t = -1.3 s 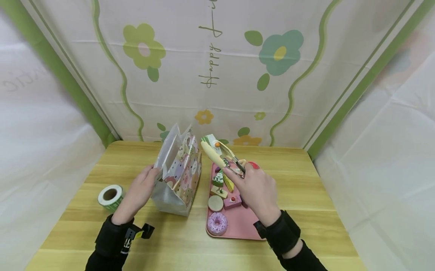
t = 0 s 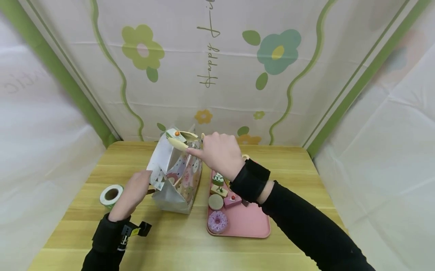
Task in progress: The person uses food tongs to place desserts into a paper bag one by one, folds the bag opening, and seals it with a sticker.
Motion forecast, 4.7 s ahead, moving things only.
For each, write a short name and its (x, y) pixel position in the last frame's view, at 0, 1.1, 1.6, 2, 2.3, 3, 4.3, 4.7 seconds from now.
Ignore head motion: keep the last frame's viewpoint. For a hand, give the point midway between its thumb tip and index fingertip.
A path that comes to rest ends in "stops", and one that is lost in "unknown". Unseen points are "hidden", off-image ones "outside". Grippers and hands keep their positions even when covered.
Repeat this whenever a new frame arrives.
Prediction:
cream food tongs: (196, 144) (196, 144) (224, 168) (233, 211) (235, 226) (246, 224) (251, 227) (254, 222)
purple sprinkled donut: (217, 221) (217, 221) (217, 221) (217, 221) (217, 221) (227, 214) (234, 213) (236, 206)
left hand: (153, 176) (143, 177) (152, 178) (157, 172) stops
right hand: (199, 154) (204, 156) (228, 179) (239, 221) (242, 236) (250, 240) (257, 241) (261, 234)

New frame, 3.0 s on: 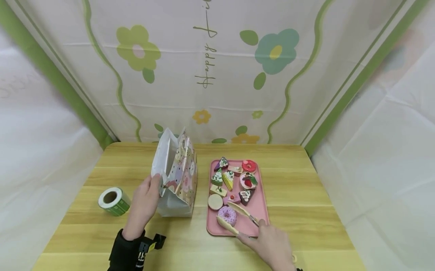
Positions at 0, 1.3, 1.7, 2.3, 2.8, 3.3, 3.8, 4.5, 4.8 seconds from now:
cream food tongs: (245, 225) (251, 227) (254, 223) (259, 212) (260, 209) (261, 207) (258, 196) (229, 166) (199, 156)
purple sprinkled donut: (226, 216) (233, 214) (236, 207) (241, 196) (243, 193) (244, 189) (241, 177) (209, 147) (173, 140)
left hand: (157, 175) (155, 175) (155, 175) (155, 174) (153, 179) (154, 180) (151, 184) (147, 185) (146, 185)
right hand: (250, 240) (257, 241) (261, 234) (265, 226) (266, 224) (266, 222) (262, 211) (236, 177) (206, 174)

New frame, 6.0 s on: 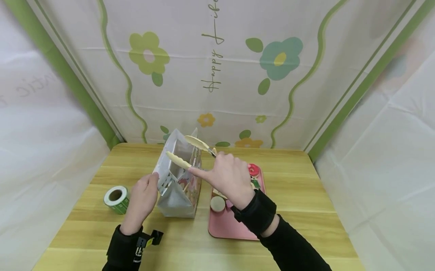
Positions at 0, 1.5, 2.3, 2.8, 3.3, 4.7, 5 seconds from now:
cream food tongs: (200, 160) (274, 209) (266, 219) (262, 215) (263, 216) (268, 210) (266, 208)
chocolate cake slice: (248, 198) (248, 198) (248, 198) (250, 196) (253, 198) (258, 184) (256, 182)
left hand: (151, 182) (155, 182) (156, 183) (157, 184) stops
right hand: (205, 174) (275, 224) (268, 234) (263, 228) (265, 229) (269, 224) (267, 222)

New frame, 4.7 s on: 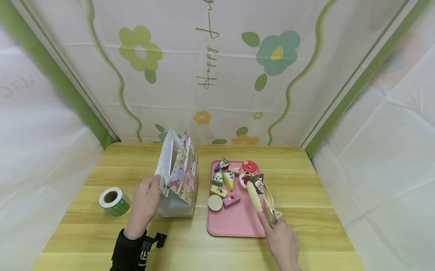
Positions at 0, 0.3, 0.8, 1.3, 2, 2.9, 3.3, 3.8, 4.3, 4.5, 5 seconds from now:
cream food tongs: (267, 209) (265, 207) (259, 204) (245, 190) (205, 162) (189, 156) (190, 156) (198, 162) (229, 190) (242, 200) (251, 213)
chocolate cake slice: (257, 183) (254, 181) (248, 177) (232, 165) (181, 139) (169, 153) (170, 171) stops
left hand: (157, 182) (155, 183) (156, 182) (150, 184) (148, 184) (144, 183) (146, 182) (149, 183) (158, 180) stops
right hand: (268, 223) (266, 220) (259, 217) (247, 201) (210, 176) (194, 171) (195, 171) (204, 177) (231, 199) (243, 207) (254, 219)

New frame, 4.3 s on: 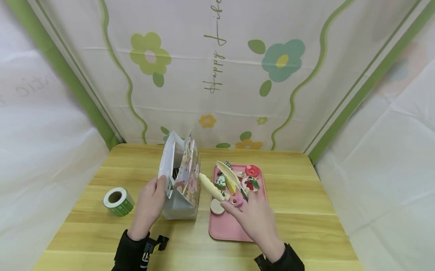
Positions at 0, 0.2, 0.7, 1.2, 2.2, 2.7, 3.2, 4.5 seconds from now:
cream food tongs: (232, 193) (245, 203) (253, 217) (258, 214) (257, 214) (257, 215) (258, 216) (255, 218)
pink cake slice with cherry: (236, 202) (236, 202) (236, 202) (236, 202) (241, 203) (243, 202) (245, 204) (247, 203)
right hand: (234, 202) (246, 210) (257, 223) (261, 216) (260, 220) (260, 225) (263, 225) (258, 231)

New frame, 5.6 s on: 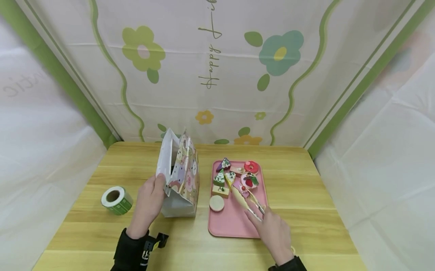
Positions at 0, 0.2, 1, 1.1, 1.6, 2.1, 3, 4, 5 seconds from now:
cream food tongs: (253, 205) (251, 199) (237, 177) (232, 171) (201, 150) (190, 149) (211, 155) (236, 213) (233, 219)
pink cake slice with cherry: (241, 188) (238, 182) (221, 159) (215, 153) (180, 138) (174, 144) hidden hidden hidden
left hand: (159, 183) (154, 184) (147, 181) (147, 181) (149, 181) (147, 182) (150, 182) (150, 187) (153, 188)
right hand: (255, 219) (253, 215) (240, 191) (236, 183) (209, 164) (196, 164) (215, 168) (240, 224) (236, 231)

